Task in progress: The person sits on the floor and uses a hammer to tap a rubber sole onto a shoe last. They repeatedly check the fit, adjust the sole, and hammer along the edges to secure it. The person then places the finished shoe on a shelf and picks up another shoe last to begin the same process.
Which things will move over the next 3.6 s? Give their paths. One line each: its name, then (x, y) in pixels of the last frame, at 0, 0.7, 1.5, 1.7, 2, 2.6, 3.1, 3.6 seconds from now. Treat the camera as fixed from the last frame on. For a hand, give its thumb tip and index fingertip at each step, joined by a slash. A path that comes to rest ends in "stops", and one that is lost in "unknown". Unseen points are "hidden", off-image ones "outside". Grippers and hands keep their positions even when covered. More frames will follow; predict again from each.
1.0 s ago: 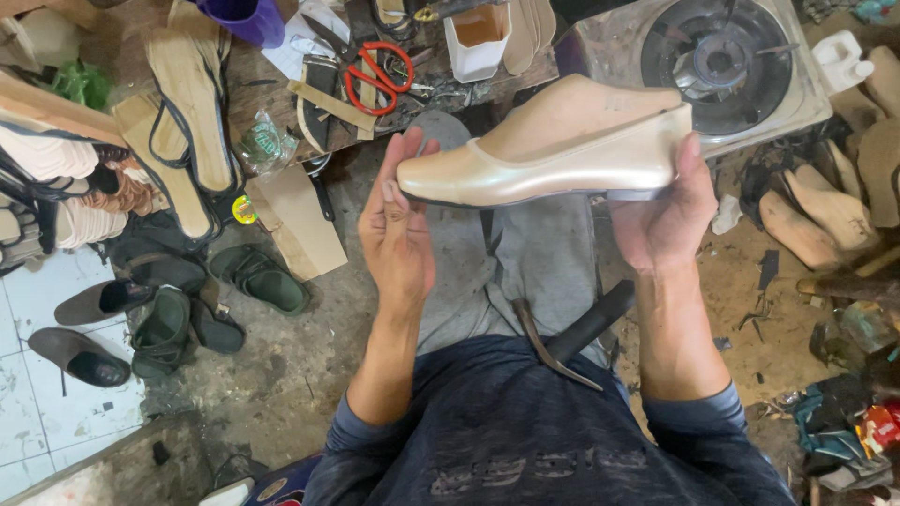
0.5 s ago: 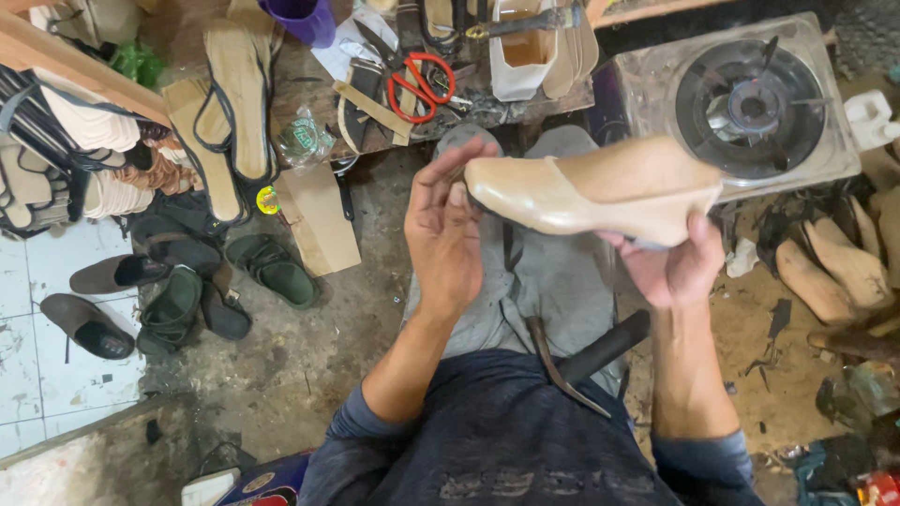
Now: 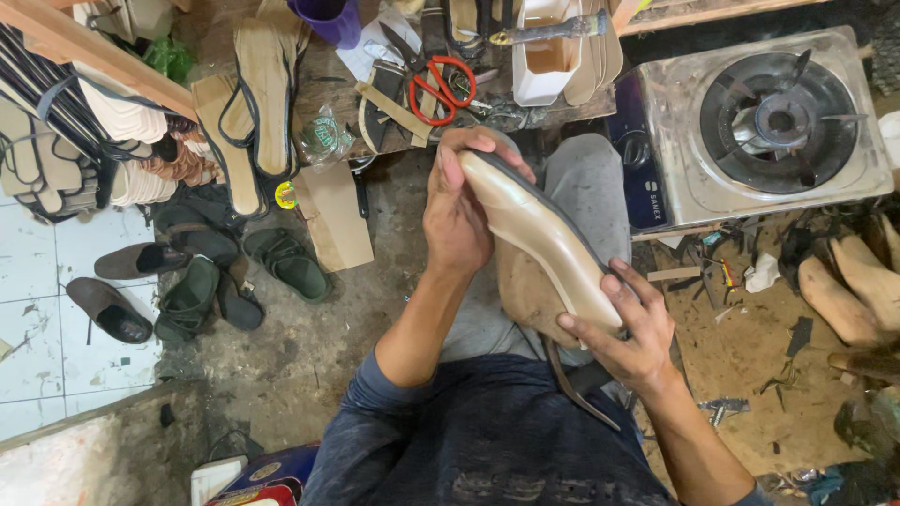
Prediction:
cream shoe with black sole on a last: (541, 246) (565, 198) (337, 75) (330, 86) (268, 19) outside outside outside
black rubber sole: hidden hidden outside outside outside (533, 204) (551, 183) (510, 198)
black-handled hammer: (584, 379) (584, 379) (584, 379) (584, 379) (584, 379) (584, 379) (584, 379) (595, 345)
left hand: (441, 156)/(486, 147) (481, 174)/(483, 94) (365, 160)/(340, 137) (358, 157)/(335, 138) (314, 87)/(274, 61) outside (452, 139)/(455, 109) (441, 219)/(420, 193)
right hand: (575, 315)/(563, 315) (553, 303)/(628, 248) (463, 139)/(459, 95) outside (368, 26)/(374, 43) (568, 262)/(556, 261) (605, 241)/(588, 237) (550, 354)/(549, 343)

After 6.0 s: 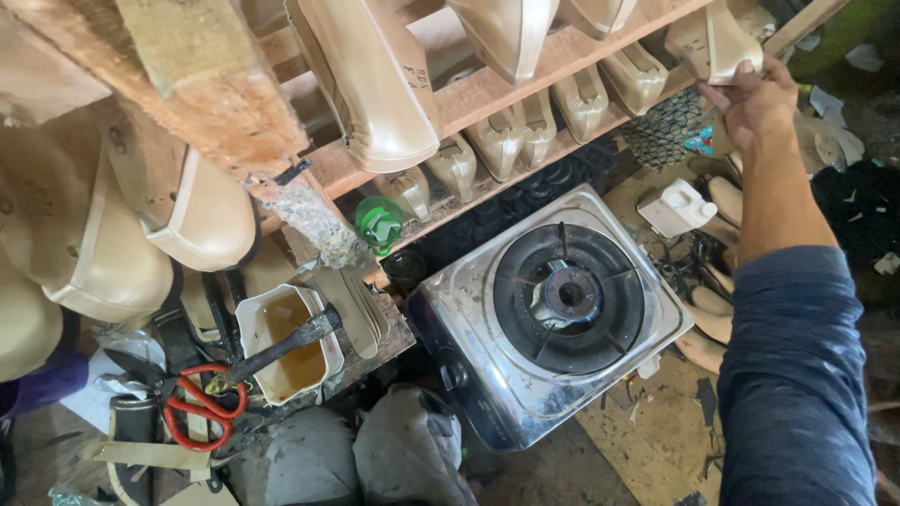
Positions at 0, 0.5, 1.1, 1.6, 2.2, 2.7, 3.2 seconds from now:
black rubber sole: hidden outside outside (424, 431) (472, 400) (421, 394) outside
soleless cream shoe on a last: (713, 38) (721, 67) (476, 355) outside outside (415, 493) outside
right hand: (743, 50)/(752, 39) (745, 94)/(766, 73) (533, 461)/(555, 429) (401, 466)/(369, 427) (491, 401)/(462, 352) (463, 417)/(419, 347) unknown

